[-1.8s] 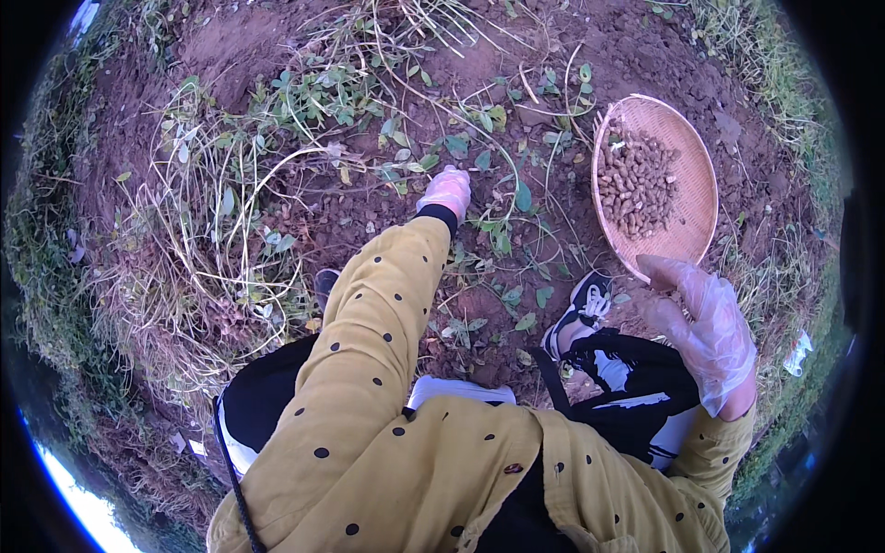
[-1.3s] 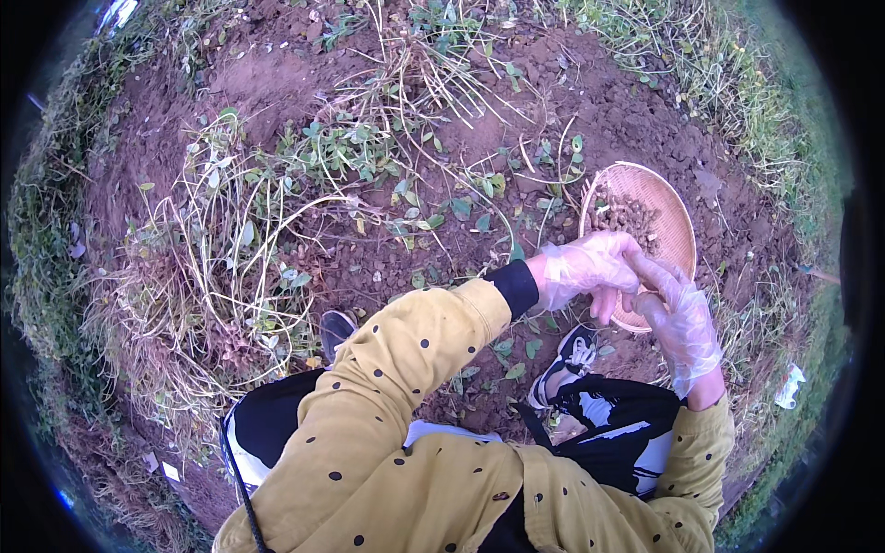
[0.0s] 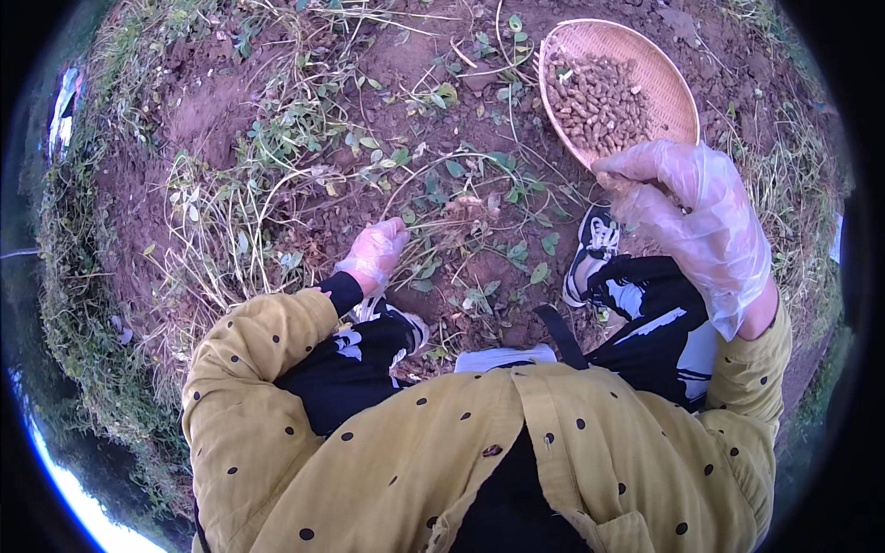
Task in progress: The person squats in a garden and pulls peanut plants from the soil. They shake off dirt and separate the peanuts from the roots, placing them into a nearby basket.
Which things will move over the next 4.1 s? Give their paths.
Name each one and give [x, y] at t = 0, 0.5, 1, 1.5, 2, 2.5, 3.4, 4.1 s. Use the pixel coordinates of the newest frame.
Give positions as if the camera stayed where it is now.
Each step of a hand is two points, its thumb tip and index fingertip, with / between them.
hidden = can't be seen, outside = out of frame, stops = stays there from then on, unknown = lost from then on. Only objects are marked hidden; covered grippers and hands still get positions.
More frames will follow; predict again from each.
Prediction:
peanut plant with few pods: [456, 217] [465, 245] [442, 176] [444, 190] [472, 230] [449, 189] [371, 190] [441, 222]
handful of peanuts: [622, 191] [645, 167] [587, 244] hidden hidden hidden hidden hidden
left hand: [402, 236]/[399, 238] [477, 257]/[437, 244] [438, 194]/[430, 180] [444, 236]/[467, 221] [451, 253]/[515, 241] [501, 245]/[434, 172] [395, 223]/[386, 185] [457, 232]/[462, 234]
right hand: [627, 199]/[612, 176] [645, 183]/[631, 157] [603, 257]/[598, 232] [517, 250]/[511, 186] [497, 284]/[468, 219] [474, 241]/[470, 202] [472, 252]/[462, 228] [468, 220]/[452, 220]

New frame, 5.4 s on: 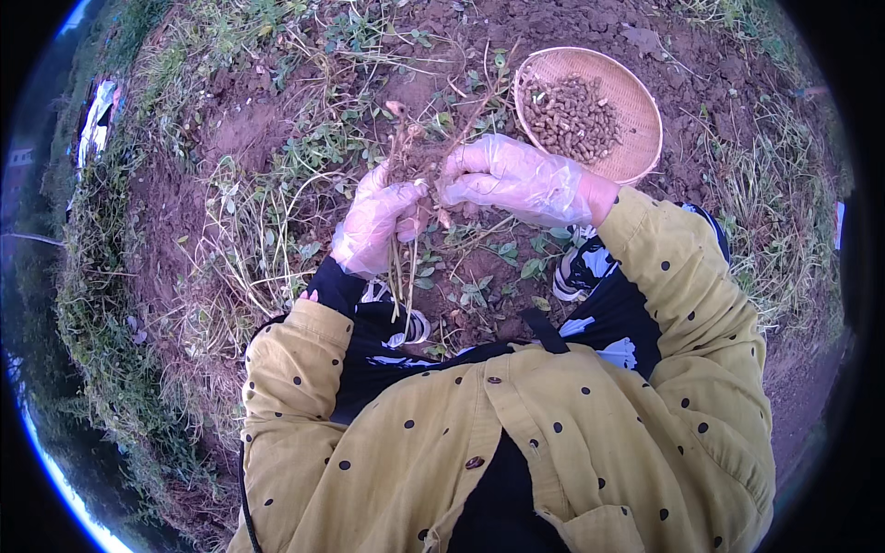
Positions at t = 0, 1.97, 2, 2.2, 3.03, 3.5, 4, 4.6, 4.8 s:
peanut plant with few pods: [409, 166] [339, 140] [340, 143] [343, 153] hidden hidden hidden hidden hidden
left hand: [419, 178]/[428, 170] [355, 140]/[356, 151] [355, 142]/[357, 150] [366, 136]/[363, 135] [383, 144]/[382, 149] [436, 211]/[436, 214] [442, 210]/[444, 204] [442, 209]/[442, 209] [439, 204]/[437, 205]
right hand: [450, 191]/[451, 198] [459, 131]/[478, 135] [473, 118]/[489, 116] [515, 89]/[530, 55] [829, 166]/[820, 152] [594, 118]/[585, 114] [514, 157]/[514, 153] [487, 164]/[487, 160] [480, 204]/[480, 199]

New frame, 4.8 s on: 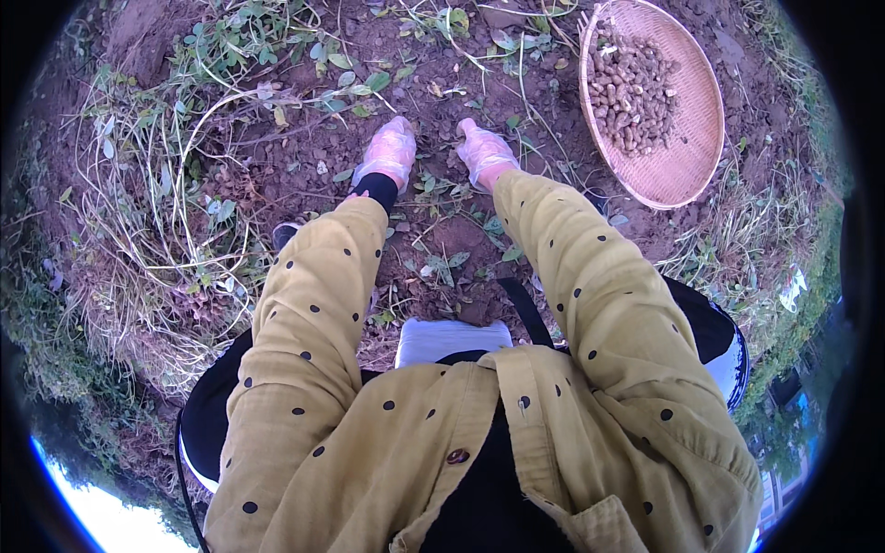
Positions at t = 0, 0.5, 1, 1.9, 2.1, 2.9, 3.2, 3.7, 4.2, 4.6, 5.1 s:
leafy peanut plant with many pods: [249, 39] [249, 39] [249, 39] [249, 39] [254, 39] [451, 175] [470, 186] [440, 154] [622, 66] [634, 203] [609, 226]
small stem with pink tip: hidden hidden hidden hidden hidden hidden hidden hidden outside [698, 105] outside
left hand: [410, 133]/[404, 130] [465, 118]/[455, 113] [548, 107]/[521, 84] [269, 12]/[272, 20] [248, 55]/[236, 47] [391, 203]/[383, 189] [517, 159]/[492, 114] [413, 165]/[409, 131] [505, 111]/[493, 73] [539, 240]/[506, 188] [535, 251]/[501, 125]
right hand: [465, 143]/[465, 134] [457, 127]/[449, 136] [610, 100]/[600, 86] [721, 178]/[710, 157] [721, 168]/[708, 145] [713, 239]/[697, 199] [701, 244]/[690, 206] [699, 263]/[688, 225] [557, 389]/[551, 231] [512, 302]/[534, 185] [468, 298]/[508, 237]

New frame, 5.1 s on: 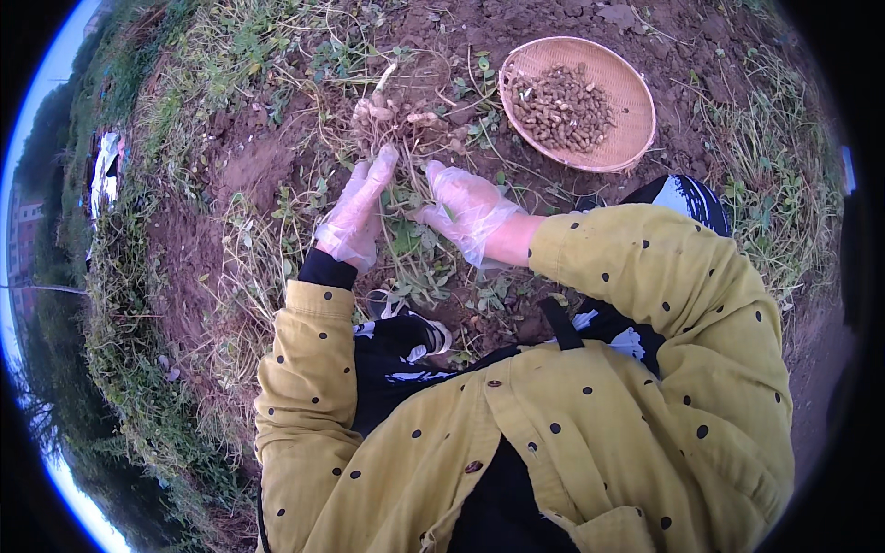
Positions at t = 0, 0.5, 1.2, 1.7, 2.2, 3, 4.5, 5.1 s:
leafy peanut plant with many pods: [394, 138] [366, 161] [432, 176] [405, 167] [371, 163] [382, 166] [429, 182] [425, 186]
small stem with pink tip: [386, 76] hidden hidden [467, 71] [469, 88] hidden hidden hidden
left hand: [382, 155]/[397, 147] [383, 186]/[370, 164] [403, 207]/[387, 172] [398, 198]/[363, 172] [378, 180]/[360, 156] [379, 180]/[382, 148] [413, 197]/[403, 169] [400, 213]/[395, 178]
right hand: [417, 217]/[429, 188] [402, 250]/[412, 223] [415, 127]/[418, 123] [473, 42]/[477, 55] [470, 54]/[476, 68] [514, 41]/[519, 30] [494, 64]/[508, 63] [463, 129]/[462, 132]

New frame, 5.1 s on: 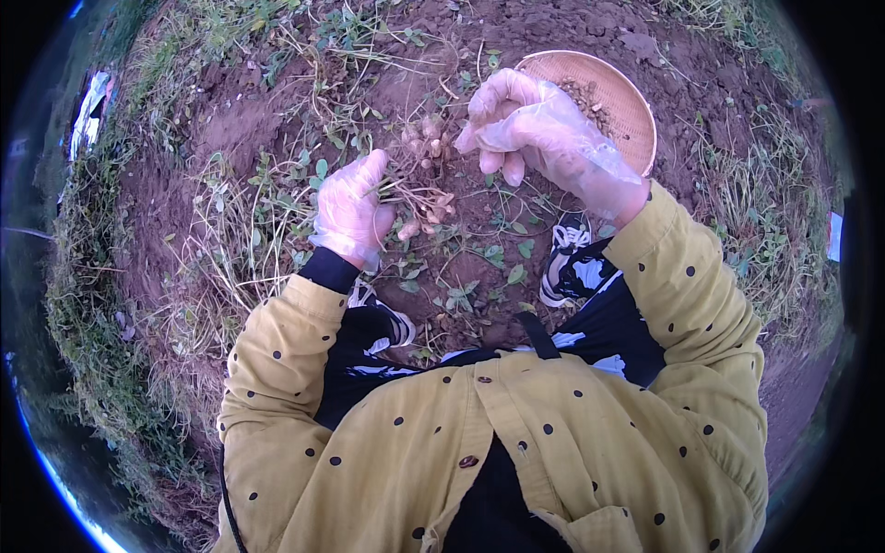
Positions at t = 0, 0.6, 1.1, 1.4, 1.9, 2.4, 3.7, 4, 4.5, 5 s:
leafy peanut plant with many pods: [422, 180] [442, 213] [402, 198] [404, 193] [390, 197] [397, 199] [378, 200] [378, 190] [394, 183] [394, 195]
left hand: [389, 202]/[390, 166] [402, 225]/[417, 191] [383, 191]/[395, 170] [374, 187]/[380, 171] [354, 192]/[382, 183] [386, 211]/[402, 197] [350, 199]/[389, 204] [359, 176]/[399, 185] [386, 175]/[422, 188] [380, 191]/[418, 193]
right hand: [482, 131]/[478, 133] [443, 216]/[456, 182] [563, 46]/[569, 36] [488, 90]/[490, 84] [475, 81]/[475, 92] [444, 175]/[409, 134] [557, 53]/[561, 45] [443, 138]/[456, 121] [429, 184]/[423, 140] [437, 167]/[436, 177]

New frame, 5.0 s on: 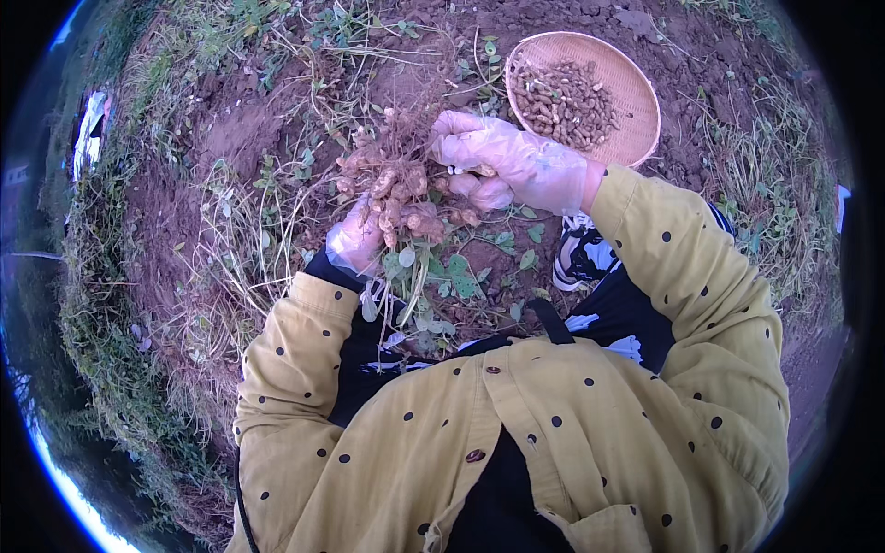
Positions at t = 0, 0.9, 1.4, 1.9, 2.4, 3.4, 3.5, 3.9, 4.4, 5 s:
leafy peanut plant with many pods: [397, 187] [367, 177] [370, 179] [379, 175] [359, 203] [367, 194] [355, 195] [371, 182] [337, 184] [355, 172]
left hand: [383, 184]/[422, 184] [362, 194]/[402, 189] [387, 197]/[420, 195] [386, 194]/[418, 205] [339, 207]/[378, 202] [389, 223]/[407, 212] [378, 218]/[395, 204] [395, 187]/[423, 207] [347, 186]/[380, 187] [363, 182]/[398, 178]
right hand: [438, 155]/[437, 166] [436, 156]/[438, 108] [416, 184]/[404, 159] [409, 152]/[404, 153] [488, 142]/[480, 131] [458, 113]/[471, 143] [469, 103]/[483, 135] [418, 159]/[433, 156] [522, 69]/[532, 63] [427, 188]/[441, 188]

